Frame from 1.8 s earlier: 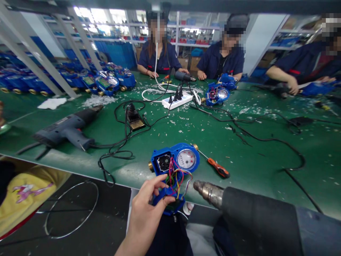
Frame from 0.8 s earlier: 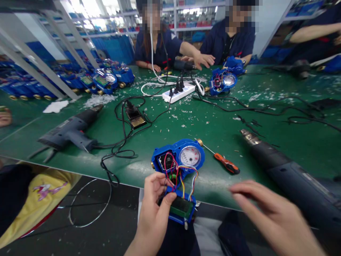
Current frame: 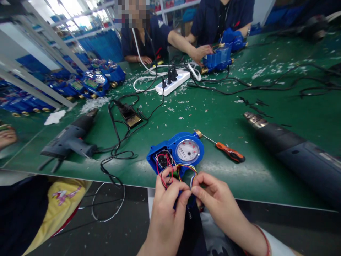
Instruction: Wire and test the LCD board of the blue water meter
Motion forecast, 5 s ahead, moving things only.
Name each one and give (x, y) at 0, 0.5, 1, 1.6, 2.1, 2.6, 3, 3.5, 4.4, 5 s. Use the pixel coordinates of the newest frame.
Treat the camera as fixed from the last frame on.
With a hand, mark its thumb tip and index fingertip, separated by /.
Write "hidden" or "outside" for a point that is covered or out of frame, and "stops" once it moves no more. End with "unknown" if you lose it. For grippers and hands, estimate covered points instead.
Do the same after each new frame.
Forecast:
left hand: (182, 188)/(189, 192) (179, 186)/(184, 190) (181, 186)/(187, 195) (180, 183)/(187, 183) (185, 183)/(185, 185) (173, 180)/(175, 185) (175, 179)/(177, 185) (170, 180)/(171, 183) (188, 196)/(188, 191) (190, 187)/(193, 197)
right hand: (189, 185)/(193, 192) (195, 179)/(197, 189) (190, 183)/(192, 193) (189, 177)/(189, 186) (183, 182)/(190, 191) (192, 170)/(193, 179) (187, 183)/(190, 189) (193, 174)/(194, 180) (187, 190)/(189, 198) (209, 164)/(210, 173)

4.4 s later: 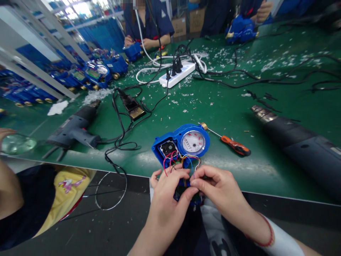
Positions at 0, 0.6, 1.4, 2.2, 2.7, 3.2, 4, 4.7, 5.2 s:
blue-framed LCD board with coloured wires: (193, 196) (200, 193) (198, 194) (198, 195) (198, 194) (198, 194) (194, 194) stops
left hand: (192, 186)/(192, 181) (195, 178)/(197, 187) (192, 179)/(195, 186) (190, 178)/(193, 186) (190, 178)/(192, 185) (189, 180)/(192, 186) (187, 174)/(189, 180) (186, 172)/(188, 179) (190, 175)/(192, 180)
right hand: (191, 180)/(194, 187) (215, 154)/(216, 164) (208, 161)/(204, 166) (195, 174)/(197, 180) (196, 169)/(200, 178) (196, 174)/(200, 183) (194, 176)/(192, 179) (201, 166)/(201, 177) (196, 170)/(198, 180)

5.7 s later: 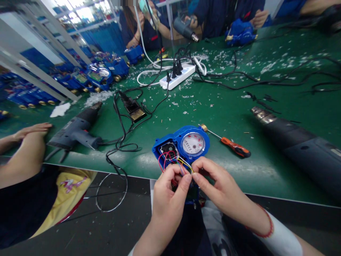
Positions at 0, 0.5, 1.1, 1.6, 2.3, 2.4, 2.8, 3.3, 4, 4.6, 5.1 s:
blue-framed LCD board with coloured wires: (193, 194) (194, 196) (195, 195) (194, 195) (186, 179) (187, 178) (192, 184) (194, 183) (191, 184) stops
left hand: (188, 173)/(187, 179) (188, 174)/(190, 174) (186, 177)/(189, 183) (186, 177)/(189, 183) (185, 157)/(184, 163) (185, 161)/(186, 167) (189, 168)/(190, 172) (187, 170)/(189, 177) (189, 169)/(188, 174) (189, 165)/(190, 170) (186, 163)/(186, 169)
right hand: (194, 174)/(196, 180) (195, 171)/(196, 177) (191, 175)/(193, 178) (193, 172)/(193, 180) (188, 153)/(190, 161) (189, 157)/(191, 164) (191, 164)/(193, 168) (194, 167)/(193, 173) (192, 174)/(194, 180) (193, 177)/(194, 182) (196, 173)/(193, 180)

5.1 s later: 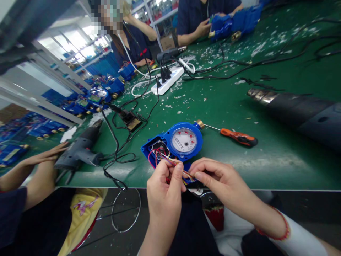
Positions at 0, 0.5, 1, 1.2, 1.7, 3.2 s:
blue-framed LCD board with coloured wires: (190, 184) (192, 186) (192, 199) (192, 200) (191, 201) (188, 202)
left hand: (181, 163)/(182, 170) (184, 173)/(182, 169) (189, 187)/(192, 182) (189, 183)/(192, 186) (188, 181)/(188, 187) (186, 179)/(184, 187)
right hand: (194, 173)/(193, 182) (193, 174)/(195, 180) (187, 174)/(193, 181) (188, 172)/(194, 180) (196, 162)/(199, 176) (198, 164)/(203, 177)

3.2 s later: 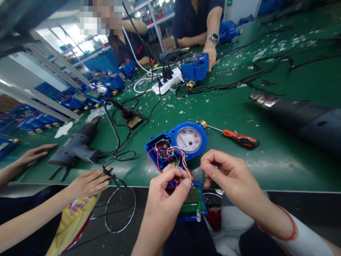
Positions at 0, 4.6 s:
left hand: (190, 178)/(188, 186) (76, 178)/(91, 187)
right hand: (203, 163)/(207, 176) (53, 149)/(65, 152)

